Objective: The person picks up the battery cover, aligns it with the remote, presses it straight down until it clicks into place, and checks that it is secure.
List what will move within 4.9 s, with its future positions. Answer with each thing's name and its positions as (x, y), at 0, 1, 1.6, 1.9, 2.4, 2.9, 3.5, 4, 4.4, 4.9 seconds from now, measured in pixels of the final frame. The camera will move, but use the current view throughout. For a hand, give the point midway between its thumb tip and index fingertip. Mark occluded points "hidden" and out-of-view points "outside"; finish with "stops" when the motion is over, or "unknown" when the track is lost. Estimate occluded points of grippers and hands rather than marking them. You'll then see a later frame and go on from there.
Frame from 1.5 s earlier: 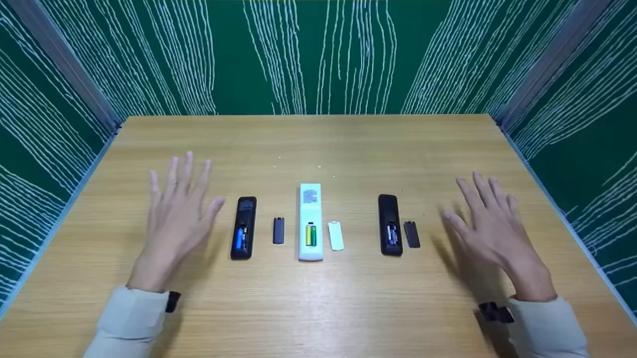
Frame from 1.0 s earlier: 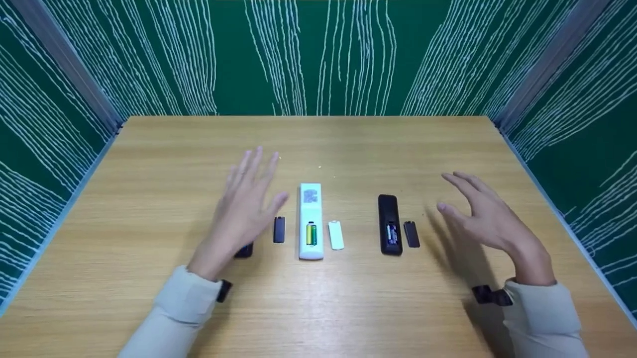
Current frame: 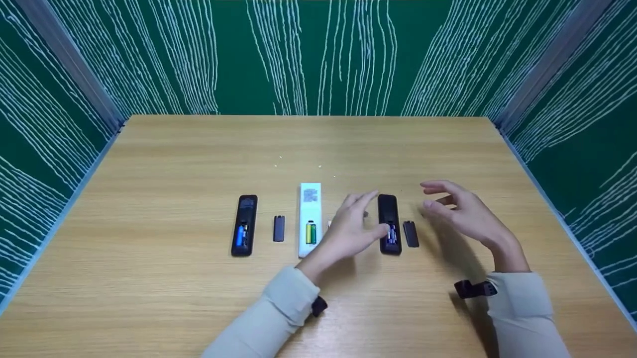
black battery cover: (411, 234) (411, 234) (411, 234) (411, 234) (411, 234) (411, 234) (411, 234) (412, 228) (409, 221) (406, 217)
left hand: (396, 205) (406, 222) (400, 231) stops
right hand: (434, 190) (426, 201) (423, 204) (422, 211) (419, 217) (420, 222) (421, 225) (422, 216) (422, 208) (420, 205)

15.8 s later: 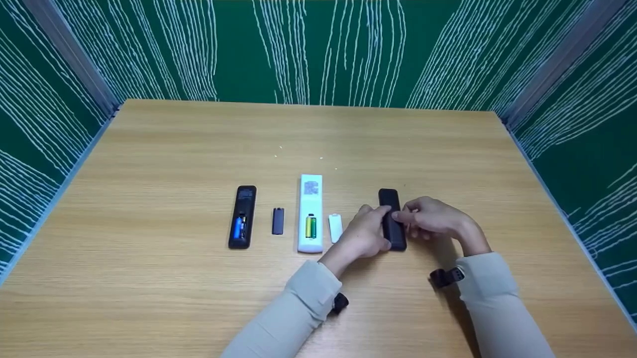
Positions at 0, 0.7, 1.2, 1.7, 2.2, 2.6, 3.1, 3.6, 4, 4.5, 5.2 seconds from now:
right hand: (413, 221) (417, 221) (418, 222) (418, 226) (419, 231) (418, 234) (417, 229) (417, 225) (416, 225) (418, 229) (418, 234)

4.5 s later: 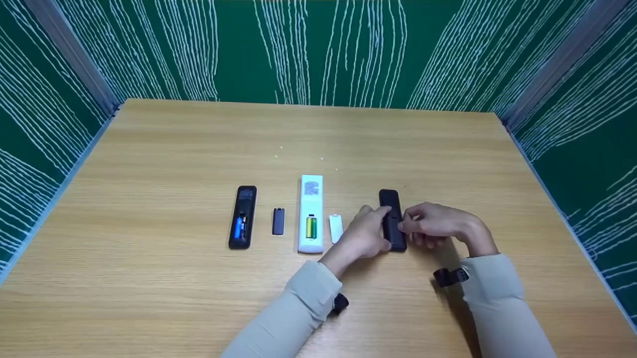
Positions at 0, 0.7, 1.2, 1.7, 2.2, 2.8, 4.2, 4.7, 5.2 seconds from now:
left hand: (402, 225) (402, 224) (402, 224) (402, 224) (402, 224) (400, 217) (323, 201) (320, 210) (321, 213)
right hand: (418, 230) (418, 234) (418, 234) (418, 232) (419, 228) (418, 224) (382, 192) (360, 192) (349, 195)

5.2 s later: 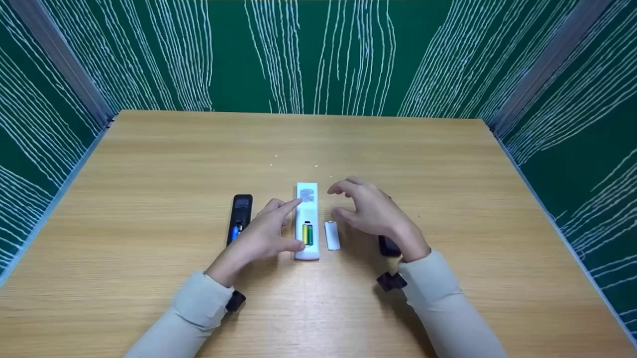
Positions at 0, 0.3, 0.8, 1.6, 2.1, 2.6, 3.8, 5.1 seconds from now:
right hand: (344, 201) (341, 203) (342, 203) (342, 203) (345, 205) (346, 203) (344, 210) (342, 223)

